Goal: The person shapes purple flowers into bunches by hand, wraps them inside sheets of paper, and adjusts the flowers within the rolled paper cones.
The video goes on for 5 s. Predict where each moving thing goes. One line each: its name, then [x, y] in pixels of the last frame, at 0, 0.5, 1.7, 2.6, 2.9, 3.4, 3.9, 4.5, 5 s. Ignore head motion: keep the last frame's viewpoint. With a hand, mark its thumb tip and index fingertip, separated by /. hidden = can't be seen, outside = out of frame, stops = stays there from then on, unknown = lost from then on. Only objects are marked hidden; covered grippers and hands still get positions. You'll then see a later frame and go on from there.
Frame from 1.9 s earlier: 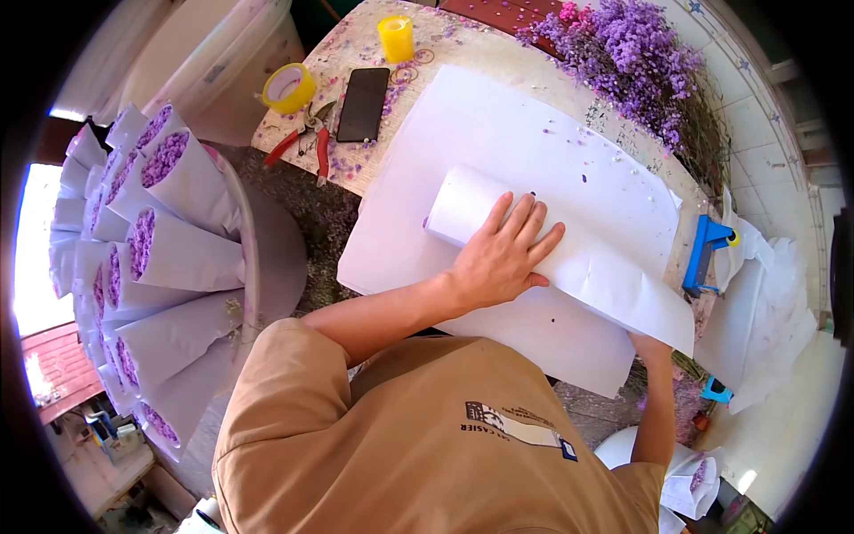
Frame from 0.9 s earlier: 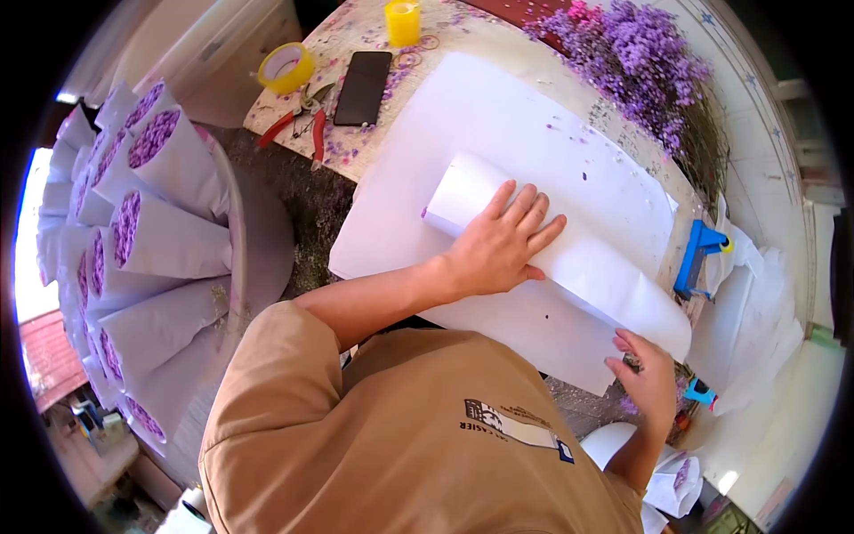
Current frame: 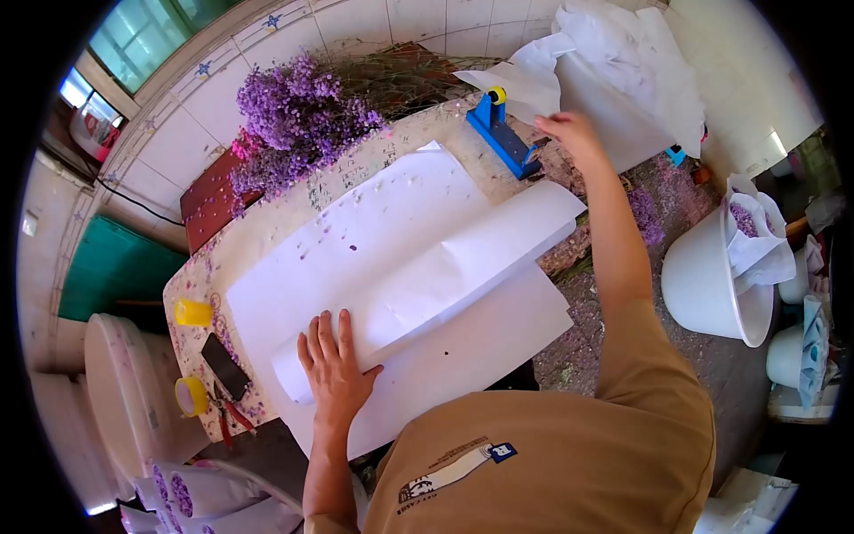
purple bouquet wrapped in white paper: [434, 283] [403, 306] [438, 274] [381, 320] [373, 326] [387, 309] [428, 275] [381, 266] [402, 275]
left hand: [377, 369]/[345, 312] [374, 368]/[339, 315] [349, 327]/[336, 306] [278, 374]/[284, 370] [277, 372]/[284, 369] [282, 372]/[266, 365] [374, 328]/[371, 270] [395, 278]/[392, 238] [459, 287]/[464, 239]
right hand: [535, 119]/[539, 129] [543, 163]/[552, 175] [526, 118]/[532, 129] [312, 332]/[331, 339] [307, 374]/[325, 353] [336, 336]/[317, 285] [433, 292]/[400, 262] [483, 232]/[469, 217] [489, 262]/[476, 226]

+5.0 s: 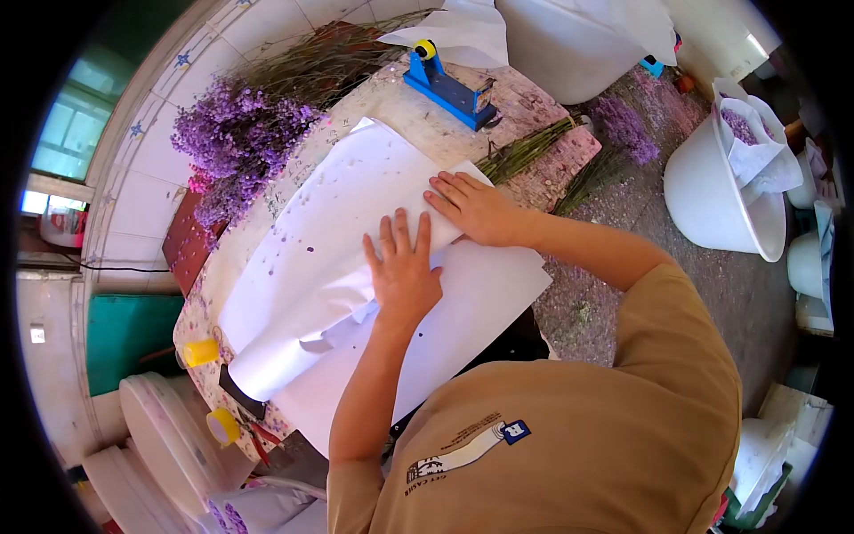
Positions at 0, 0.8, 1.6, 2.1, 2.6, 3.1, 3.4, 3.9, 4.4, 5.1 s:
purple bouquet wrapped in white paper: [367, 267] [347, 242] [397, 191] [423, 172] [412, 187] [385, 242] [359, 267] [320, 292] [492, 318] [480, 335]
left hand: [429, 264]/[419, 214] [401, 213]/[433, 187] [473, 165]/[476, 142] [497, 158]/[503, 150] [502, 159]/[504, 133] [520, 182]/[509, 121] [506, 257]/[498, 200] [302, 325]/[314, 301] [511, 390]/[491, 332] [411, 405]/[400, 394]
right hand: [458, 228]/[432, 195] [450, 188]/[419, 158] [467, 78]/[473, 80] [516, 131]/[510, 128] [499, 98]/[500, 100] [533, 164]/[528, 142] [540, 228]/[511, 184] [356, 296]/[312, 258] [512, 360]/[506, 275] [508, 363]/[490, 294]

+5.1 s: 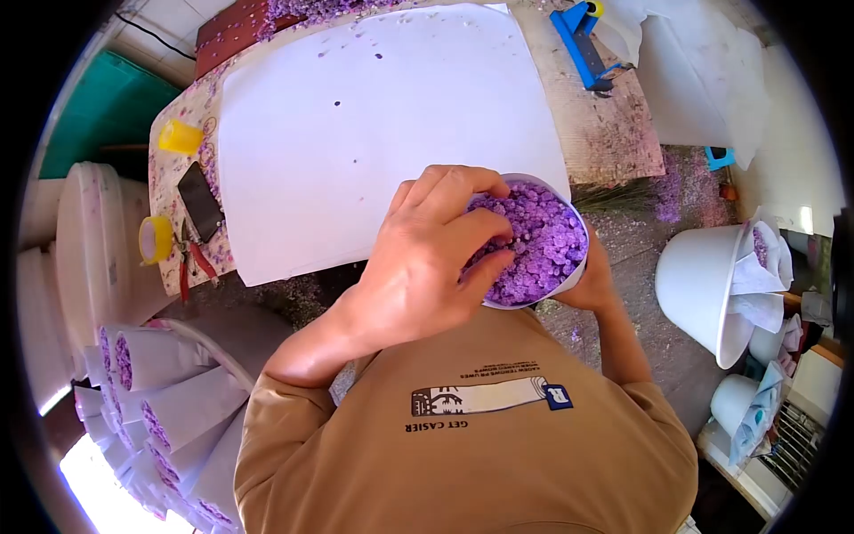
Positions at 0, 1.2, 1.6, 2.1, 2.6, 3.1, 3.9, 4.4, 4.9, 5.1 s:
purple bouquet wrapped in white paper: [527, 244] [505, 257] [508, 260] [506, 266] [512, 264] [512, 265] [518, 269] [529, 261] [509, 259] [514, 256]
left hand: [493, 258]/[502, 234] [418, 208]/[437, 212] [451, 236]/[452, 229] [461, 228]/[465, 218] [476, 251]/[483, 241] [473, 223]/[479, 213] [475, 219]/[481, 211] [499, 260]/[511, 247] [453, 242]/[461, 240] [478, 279]/[488, 267]
right hand: [537, 286]/[560, 210] [532, 289]/[551, 216] [529, 289]/[546, 218] [529, 288]/[547, 219] [528, 286]/[545, 217] [524, 286]/[542, 218] stops

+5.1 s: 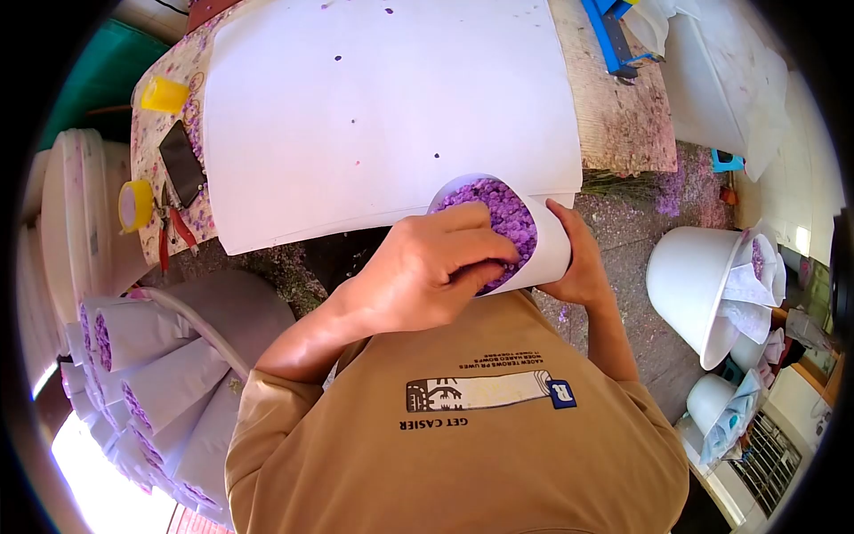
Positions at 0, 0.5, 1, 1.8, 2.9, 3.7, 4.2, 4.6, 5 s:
purple bouquet wrapped in white paper: [514, 234] [523, 209] [485, 85] hidden [155, 376] stops
left hand: [489, 269]/[503, 257] [411, 247]/[406, 221] [452, 196]/[415, 99] [114, 287]/[109, 295] [153, 433]/[144, 422] [399, 219]/[427, 165] [550, 166]/[557, 152] [551, 142]/[543, 139] [591, 138]/[592, 134]
right hand: [528, 272]/[550, 202] [539, 263]/[561, 191] [527, 233]/[507, 127] unknown

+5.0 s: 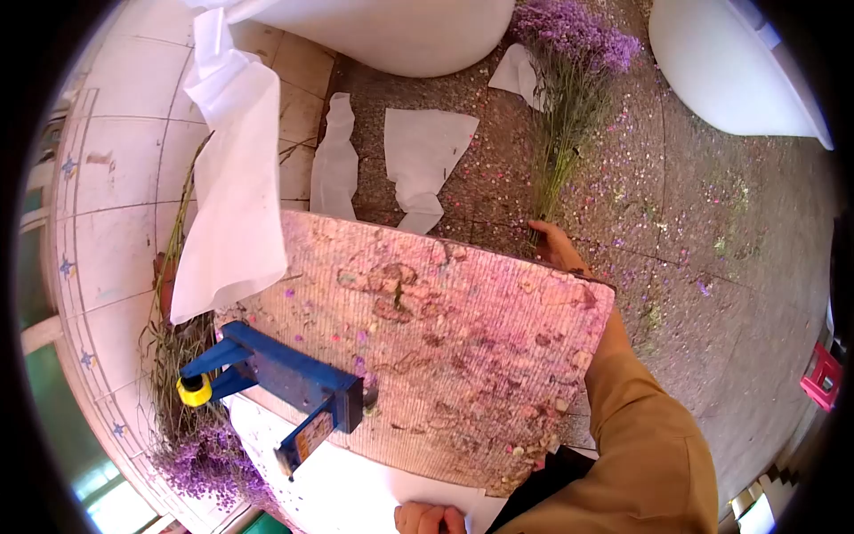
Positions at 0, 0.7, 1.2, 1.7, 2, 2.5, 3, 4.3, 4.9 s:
large bunch of purple flowers: [570, 91] [680, 88] [704, 143] hidden [185, 379] [366, 400] outside outside outside
left hand: [458, 498]/[447, 518] [456, 522]/[448, 524] outside outside outside outside outside outside outside
right hand: [534, 223]/[535, 227] [780, 94]/[783, 108] unknown

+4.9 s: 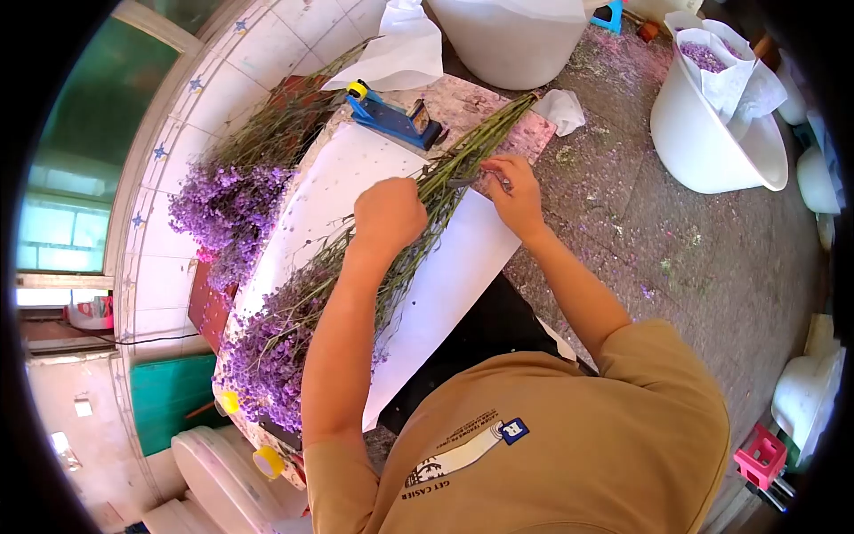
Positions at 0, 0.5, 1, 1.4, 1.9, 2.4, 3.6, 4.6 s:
large bunch of purple flowers: [334, 287] [331, 286] [331, 268] [360, 287] [367, 288] [374, 277] [319, 365] [323, 389]
small sprig of purple flowers: hidden hidden hidden [256, 182] [180, 491] [81, 253] hidden hidden
left hand: [420, 203]/[407, 194] [448, 208]/[424, 204] [440, 196]/[431, 196] [240, 252]/[250, 232] unknown
right hand: [489, 179]/[487, 166] [475, 155]/[469, 154] [473, 118]/[490, 99] [477, 120]/[487, 102] [480, 118]/[491, 98] [481, 119]/[490, 102] [287, 332]/[287, 327] [339, 398]/[292, 367]

